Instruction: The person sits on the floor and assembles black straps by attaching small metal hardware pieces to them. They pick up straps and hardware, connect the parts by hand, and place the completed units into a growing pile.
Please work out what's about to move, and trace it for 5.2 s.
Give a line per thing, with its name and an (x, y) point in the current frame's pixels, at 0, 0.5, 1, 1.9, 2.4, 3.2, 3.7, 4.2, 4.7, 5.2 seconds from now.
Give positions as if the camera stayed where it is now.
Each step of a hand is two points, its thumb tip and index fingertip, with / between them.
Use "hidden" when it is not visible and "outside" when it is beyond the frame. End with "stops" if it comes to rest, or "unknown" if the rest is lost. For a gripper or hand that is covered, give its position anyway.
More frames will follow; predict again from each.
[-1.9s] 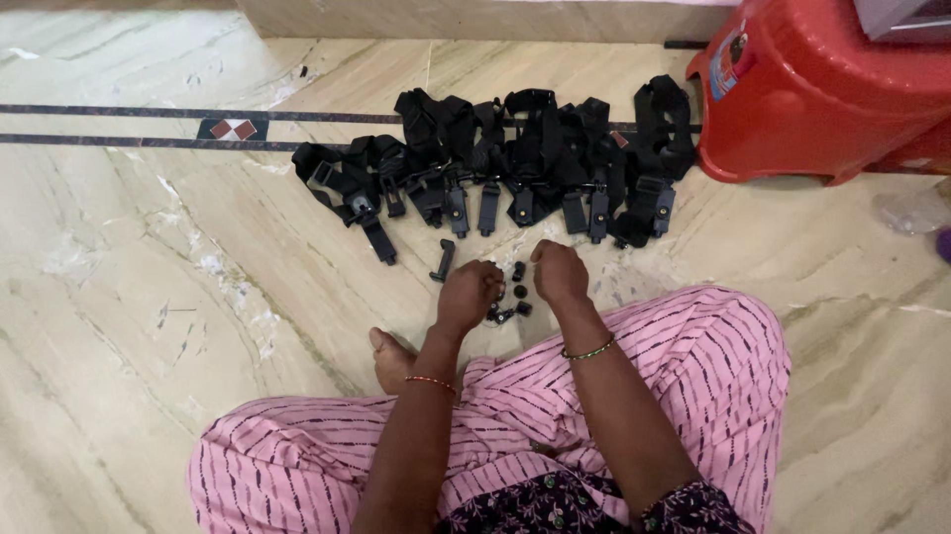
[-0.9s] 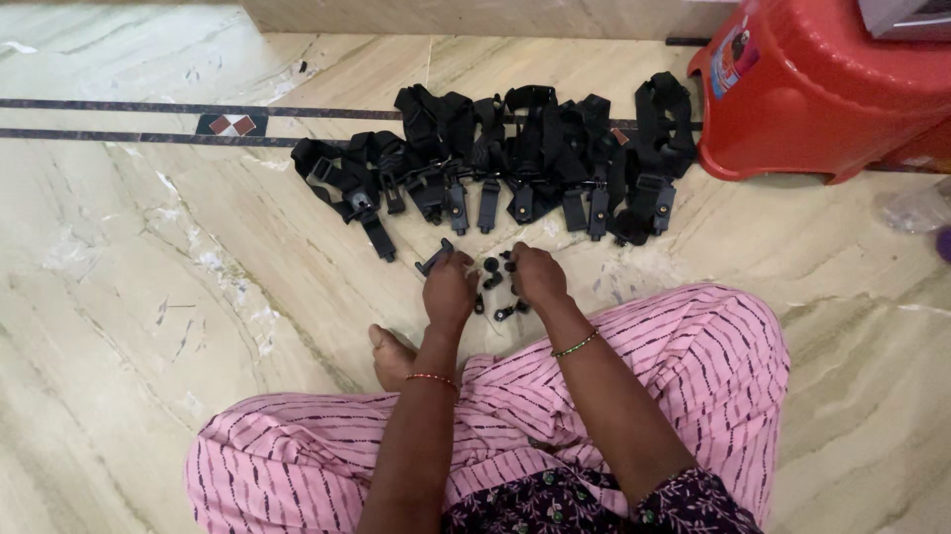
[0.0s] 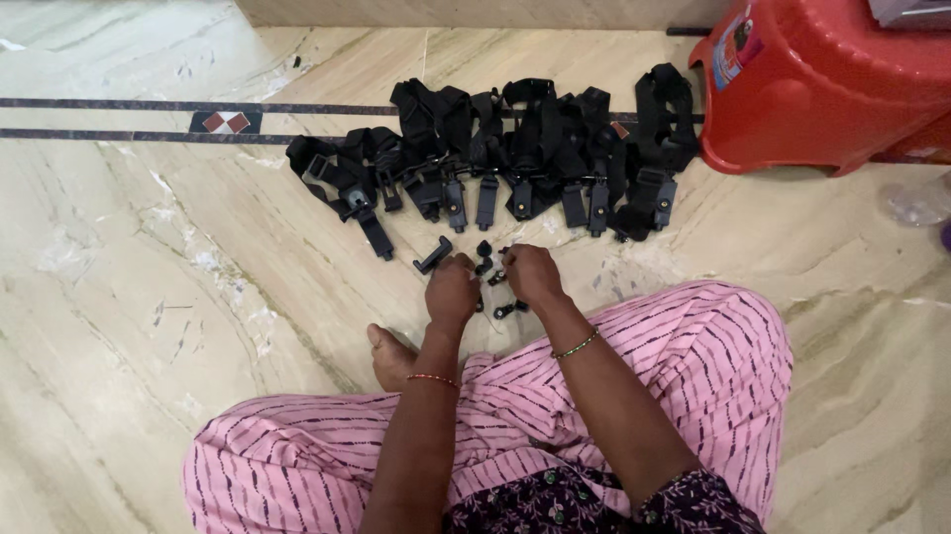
black mount adapter with metal stud: (478, 303) (478, 303) (478, 303) (478, 303) (478, 303) (478, 303) (472, 294) (461, 291) (458, 295) (460, 284)
left hand: (476, 280)/(470, 268) (473, 270)/(467, 267) (463, 266)/(467, 257) (466, 278)/(466, 257) (466, 277)/(467, 258) (451, 262)/(452, 253) (481, 308)/(460, 298) (459, 306)/(449, 303) (446, 283)/(438, 285) (469, 289)/(453, 276)
right hand: (511, 268)/(505, 263) (505, 274)/(500, 263) (497, 272)/(500, 263) (487, 271)/(490, 259) (490, 266)/(490, 259) (507, 257)/(506, 237) (502, 255)/(501, 244) (499, 258)/(499, 248) (502, 256)/(500, 247) (503, 263)/(492, 249)

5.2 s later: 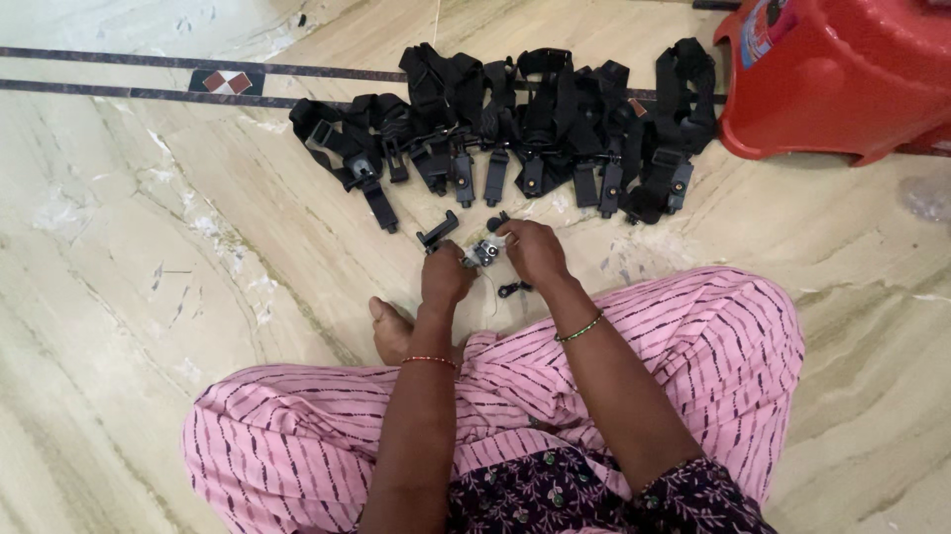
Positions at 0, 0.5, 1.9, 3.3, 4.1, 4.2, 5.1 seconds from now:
black mount adapter with metal stud: (508, 289) (508, 289) (508, 289) (506, 242) (508, 247) (510, 244) (502, 241)
black mount adapter with metal stud: (467, 264) (476, 259) (468, 244) stops
left hand: (476, 270)/(459, 256) (483, 269)/(471, 247) (460, 258)/(451, 227) (493, 259)/(487, 229) stops
right hand: (511, 245)/(501, 230) (496, 260)/(484, 237) (527, 276)/(515, 267) (513, 236)/(512, 231) (524, 252)/(507, 241) (523, 247)/(513, 237) (504, 243)/(507, 236)

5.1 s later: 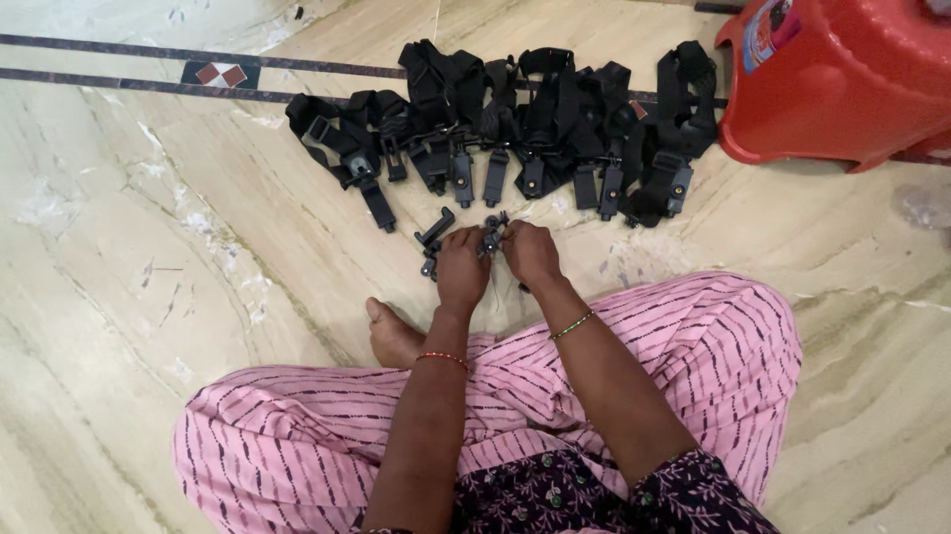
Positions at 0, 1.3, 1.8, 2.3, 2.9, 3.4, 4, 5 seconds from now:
black phone clamp: (435, 227) (435, 227) (435, 227) (435, 227) (436, 212) (430, 207) (531, 213) (523, 221)
round black screw cap: (492, 223) (514, 220) (512, 248) stops
left hand: (487, 259)/(484, 229) (442, 238)/(442, 222) (423, 265)/(412, 257) (442, 258)/(434, 258) (425, 224)/(422, 214) (430, 219)/(425, 216) (442, 240)/(434, 226) (440, 236)/(440, 230)
right hand: (503, 242)/(506, 235) (521, 232)/(512, 210) (515, 220)/(529, 219) (513, 210)/(521, 210) (534, 208)/(531, 205) (508, 216)/(509, 216) (528, 218)/(538, 216) (474, 258)/(460, 252)

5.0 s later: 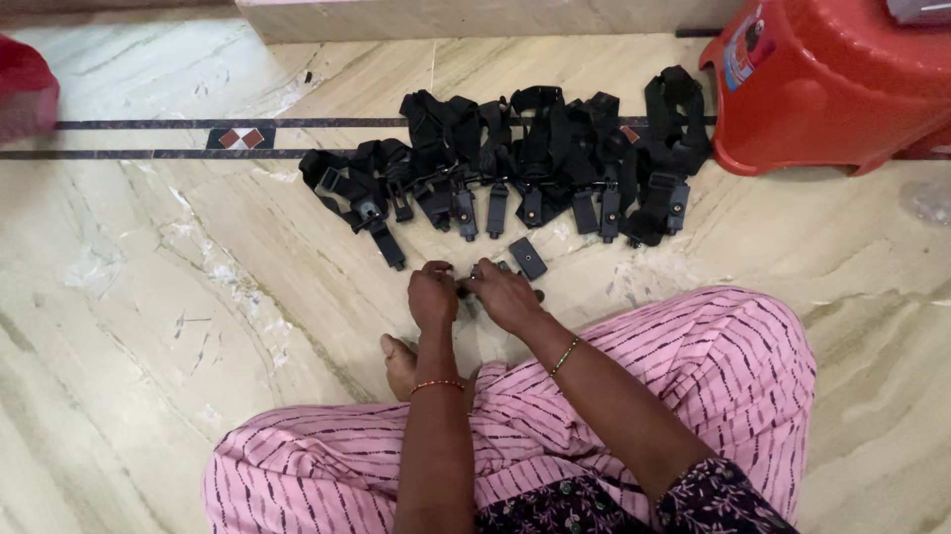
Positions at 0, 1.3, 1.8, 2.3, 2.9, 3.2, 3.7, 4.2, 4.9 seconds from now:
black mount adapter with metal stud: (473, 277) (503, 244) (498, 255) (500, 262) (504, 270) stops
black mount adapter with metal stud: hidden (458, 273) (456, 274) (482, 262) (446, 268) (454, 271) (463, 274) (458, 275) (451, 275)
left hand: (446, 273)/(445, 267) (457, 271)/(452, 260) (457, 273)/(456, 263) (491, 267)/(483, 251) (449, 275)/(437, 265) (462, 281)/(448, 267) (474, 289)/(465, 256) (489, 291)/(485, 262) (452, 290)/(444, 252)
right hand: (479, 292)/(466, 287) (512, 238)/(513, 233) (500, 251)/(499, 239) (493, 255)/(493, 247) (505, 251)/(503, 243) (511, 249)/(508, 243) (510, 278)/(496, 256) (506, 274)/(501, 262) (509, 279)/(496, 253)

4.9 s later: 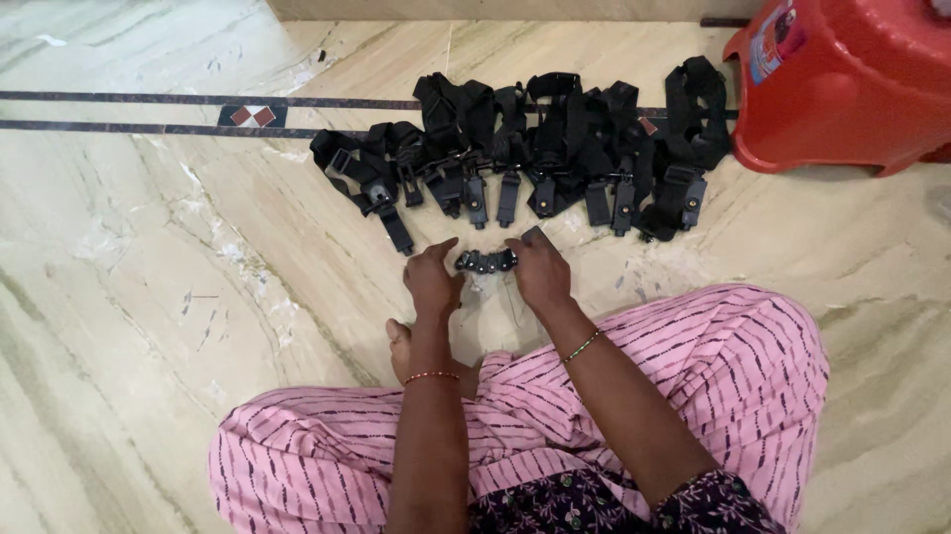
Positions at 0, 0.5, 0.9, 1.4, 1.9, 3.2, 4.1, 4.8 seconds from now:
left hand: (462, 275)/(456, 237) (481, 282)/(475, 245) (480, 279)/(475, 249) (469, 281)/(467, 246) (472, 278)/(468, 248) (462, 278)/(454, 246) (462, 304)/(455, 307) (452, 270)/(449, 262)
right hand: (520, 267)/(508, 240) (502, 277)/(496, 247) (503, 275)/(496, 246) (525, 263)/(509, 242) (515, 267)/(510, 246) (540, 260)/(528, 252) (541, 290)/(553, 280) (539, 262)/(539, 263)

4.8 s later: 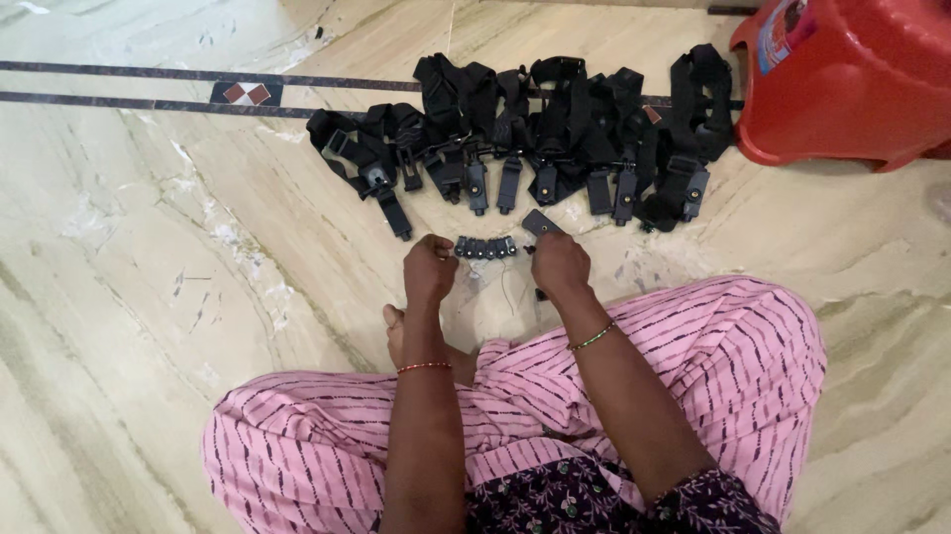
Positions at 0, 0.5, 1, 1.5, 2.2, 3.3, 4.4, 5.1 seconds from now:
round black screw cap: (529, 249) (516, 245) (501, 239) (486, 250) hidden hidden (468, 236) (468, 236)
left hand: (454, 256)/(451, 247) (491, 244)/(493, 242) (477, 229)/(484, 229) (480, 235)/(473, 238) (493, 232)/(501, 238) (492, 231)/(498, 230) (490, 366)/(522, 342) (545, 400)/(542, 353)
right hand: (542, 250)/(542, 250) (500, 262)/(495, 245) (512, 234)/(507, 224) (493, 258)/(486, 238) (500, 225)/(506, 237) (496, 229)/(504, 236) (696, 291)/(697, 290) (539, 321)/(543, 319)

